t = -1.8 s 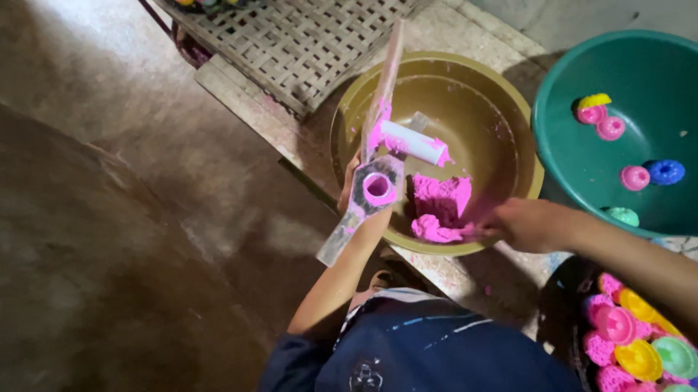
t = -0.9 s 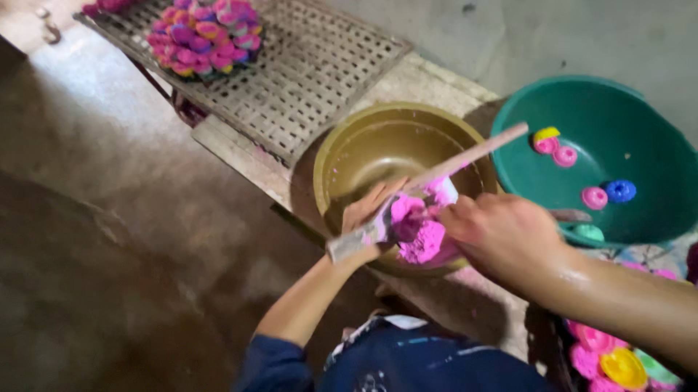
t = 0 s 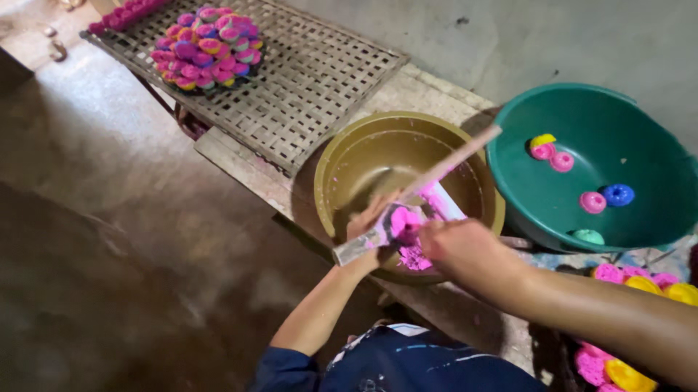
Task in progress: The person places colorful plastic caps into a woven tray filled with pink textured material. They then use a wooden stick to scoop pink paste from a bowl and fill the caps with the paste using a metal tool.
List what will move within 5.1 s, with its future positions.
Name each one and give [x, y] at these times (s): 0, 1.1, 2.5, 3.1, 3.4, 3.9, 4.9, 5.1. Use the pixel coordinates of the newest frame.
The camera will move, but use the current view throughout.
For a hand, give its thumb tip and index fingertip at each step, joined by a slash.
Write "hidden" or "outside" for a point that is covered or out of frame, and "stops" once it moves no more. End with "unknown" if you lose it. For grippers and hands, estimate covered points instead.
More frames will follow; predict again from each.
metal and wood hand press: [401, 216] [355, 153] outside [696, 366] [661, 343] [651, 339] [663, 336] [666, 333]
flat wooden stick: [469, 235] [437, 230] [444, 241] stops
left hand: [401, 226]/[397, 192] [376, 165]/[350, 142] outside [627, 249]/[651, 254] [598, 239]/[618, 248] [592, 231]/[616, 246] [609, 228]/[627, 243] [608, 228]/[644, 249]
right hand: [441, 250]/[438, 241] [448, 253]/[435, 230] outside outside outside [689, 384]/outside [696, 379]/outside outside

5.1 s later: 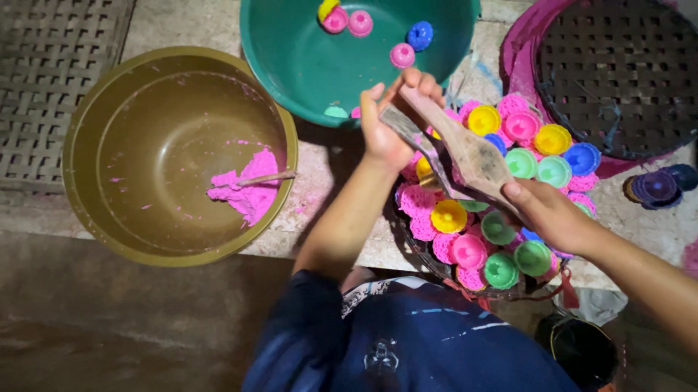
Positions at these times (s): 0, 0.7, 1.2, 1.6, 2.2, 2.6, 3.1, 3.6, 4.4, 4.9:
metal and wood hand press: [467, 166] [509, 159] [487, 188] [478, 186] [476, 182] [483, 181] [492, 179] [526, 169] outside [115, 303]
left hand: [380, 87]/[417, 93] [415, 182]/[415, 146] [389, 120]/[420, 135] [384, 122]/[407, 141] [383, 118]/[405, 135] [391, 118]/[412, 137] [403, 111]/[434, 125] [449, 182]/[459, 179] outside/[474, 363] [79, 336]/[127, 288]
right hand: [512, 184]/[507, 212] [559, 192]/[534, 225] [532, 195]/[546, 240] [510, 200]/[522, 213] [509, 199]/[517, 206] [518, 201]/[527, 205] [534, 196]/[540, 210] [569, 201]/[564, 226] outside/[533, 378] [275, 254]/[273, 224]

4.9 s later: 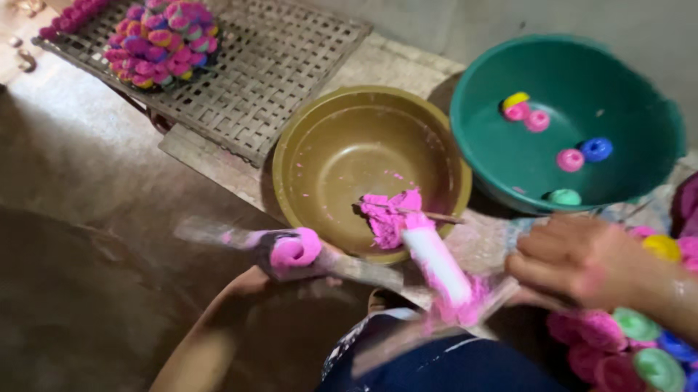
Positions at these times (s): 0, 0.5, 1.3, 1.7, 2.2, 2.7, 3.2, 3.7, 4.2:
metal and wood hand press: [354, 272] [309, 196] [311, 198] [312, 185] [371, 191] [375, 179] [365, 186] stops
flat wooden stick: [420, 213] [396, 201] [392, 236] [435, 221] [413, 184] [433, 190] [452, 169] [429, 196] [402, 196]
left hand: [331, 284]/[357, 265] [327, 219]/[330, 208] [338, 203]/[329, 187] [340, 189]/[324, 168] [376, 203]/[375, 175] [376, 202]/[375, 164] [363, 199]/[365, 173] [365, 202]/[364, 175] [359, 201]/[356, 165]
right hand: [514, 294]/[522, 268] [405, 221]/[397, 200] [402, 244]/[405, 242] [442, 222]/[430, 218] [418, 193]/[414, 187] [417, 197]/[413, 189] [442, 178]/[436, 172] [413, 206]/[403, 192] [415, 209]/[407, 200]

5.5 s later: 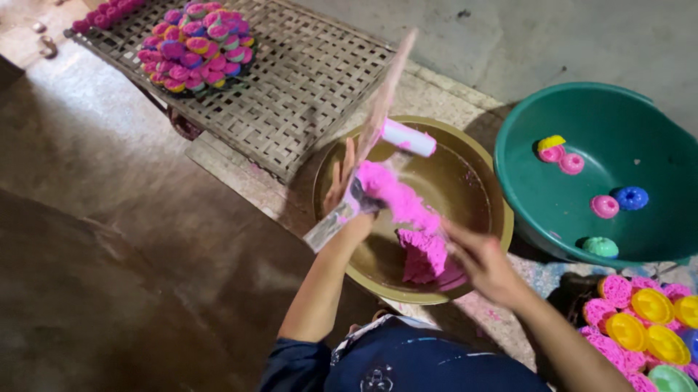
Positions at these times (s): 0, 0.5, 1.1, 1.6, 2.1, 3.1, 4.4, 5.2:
metal and wood hand press: [371, 174] [348, 155] [595, 355] outside outside outside outside outside
flat wooden stick: [433, 221] [434, 240] [456, 221] stops
left hand: [379, 196]/[365, 155] [369, 170]/[349, 148] [531, 367]/[561, 353] outside outside outside [673, 331]/[694, 342] outside
right hand: [448, 249]/[440, 218] [453, 260]/[441, 240] outside outside outside outside outside outside

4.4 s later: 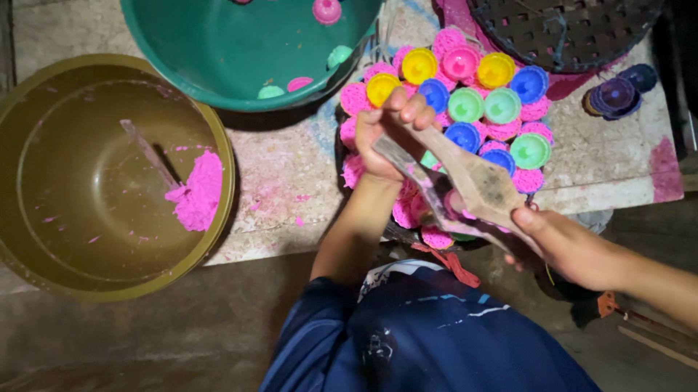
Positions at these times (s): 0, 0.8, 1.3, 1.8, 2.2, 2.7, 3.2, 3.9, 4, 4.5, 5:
metal and wood hand press: [469, 191] [478, 183] [495, 179] [513, 177] [499, 156] [485, 146] [491, 140] [512, 144] [517, 146] [556, 123] [446, 390]
left hand: [375, 112]/[392, 110] [384, 89]/[403, 92] [420, 175]/[438, 156] [400, 123]/[450, 98] [407, 76]/[429, 88] [408, 72]/[413, 84] [415, 68]/[420, 80] [431, 54]/[442, 71] [417, 68]/[456, 74] [433, 191]/[460, 162] [451, 389]/[471, 359]
right hand: [522, 211]/[507, 245] [529, 196]/[515, 234] [548, 205]/[526, 219] [563, 196]/[531, 225] [547, 170]/[548, 219] [521, 165]/[526, 204] [529, 159]/[532, 198] [556, 161]/[556, 180] [558, 167]/[556, 190] [598, 158]/[585, 183] outside/[487, 334]

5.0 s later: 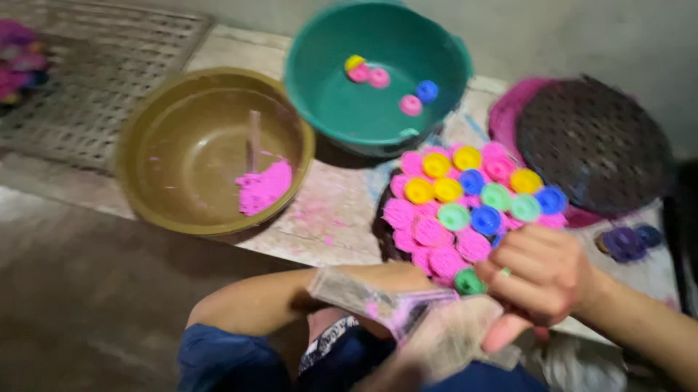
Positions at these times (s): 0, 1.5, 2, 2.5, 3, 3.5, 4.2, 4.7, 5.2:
metal and wood hand press: [431, 327] [133, 155] [189, 142] [168, 130] [175, 112] [194, 132] [195, 141] [157, 110] [249, 132]
flat wooden stick: [254, 142] [267, 154] [224, 143] [183, 117] [217, 137] [236, 126] [230, 131] [191, 136] [205, 131]
left hand: [433, 341]/[457, 326] [152, 148]/[139, 142] [196, 160]/[183, 128] [178, 129]/[173, 119] [191, 134]/[165, 106] [208, 148]/[193, 106] [197, 158]/[187, 116] [169, 127]/[128, 92] [242, 186]/[261, 170]
right hand: [480, 345]/[479, 267] [257, 147]/[265, 150] [226, 162]/[226, 146] [206, 126]/[175, 103] [219, 143]/[212, 127] [211, 138]/[214, 133] [207, 146]/[205, 142] [211, 150]/[206, 136] [263, 91]/[246, 76]

